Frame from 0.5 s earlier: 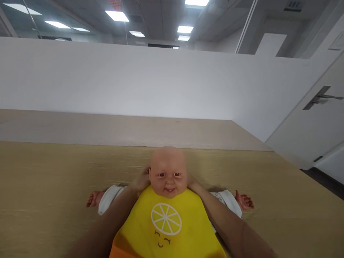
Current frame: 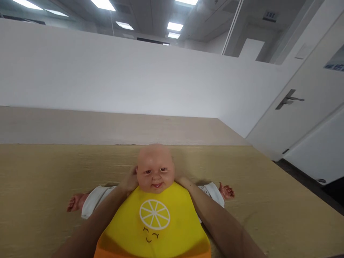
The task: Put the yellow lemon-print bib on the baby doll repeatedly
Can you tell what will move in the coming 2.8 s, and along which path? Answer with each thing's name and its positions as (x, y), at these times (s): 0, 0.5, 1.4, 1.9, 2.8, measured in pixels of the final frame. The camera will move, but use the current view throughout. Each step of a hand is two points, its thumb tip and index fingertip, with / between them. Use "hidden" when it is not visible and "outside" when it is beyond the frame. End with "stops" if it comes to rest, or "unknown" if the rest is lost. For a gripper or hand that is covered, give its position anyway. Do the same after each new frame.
yellow lemon-print bib: (153, 226) (151, 225) (148, 221) (149, 221) (152, 213)
left hand: (152, 174)/(149, 173) (147, 168)/(151, 166) (142, 173)/(148, 169) (142, 173)/(148, 170) (123, 150)/(133, 149)
right hand: (160, 164)/(163, 169) (167, 159)/(162, 160) (172, 163)/(170, 164) (171, 166)/(169, 164) (180, 147)/(180, 144)

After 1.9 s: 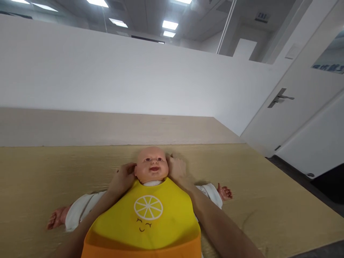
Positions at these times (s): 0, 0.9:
yellow lemon-print bib: (145, 222) (147, 215)
left hand: (137, 174)/(144, 171) (116, 151)/(128, 150)
right hand: (167, 165)/(166, 164) (175, 146)/(175, 143)

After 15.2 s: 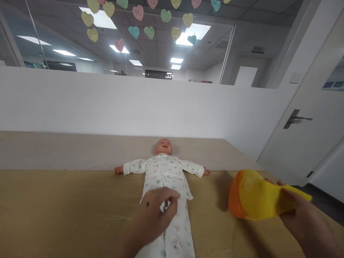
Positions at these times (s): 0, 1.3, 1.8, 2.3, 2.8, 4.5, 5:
yellow lemon-print bib: (257, 195) (170, 166) (164, 168) (165, 171) (165, 175) (167, 179) (168, 179)
left hand: (174, 200)/(179, 202) (154, 144)/(158, 141) (154, 147)/(153, 148) (156, 152)/(159, 153) (153, 152)/(158, 149) (155, 156)/(153, 147) (153, 155)/(151, 147)
right hand: (275, 185)/(276, 179) (181, 137)/(179, 133) unknown

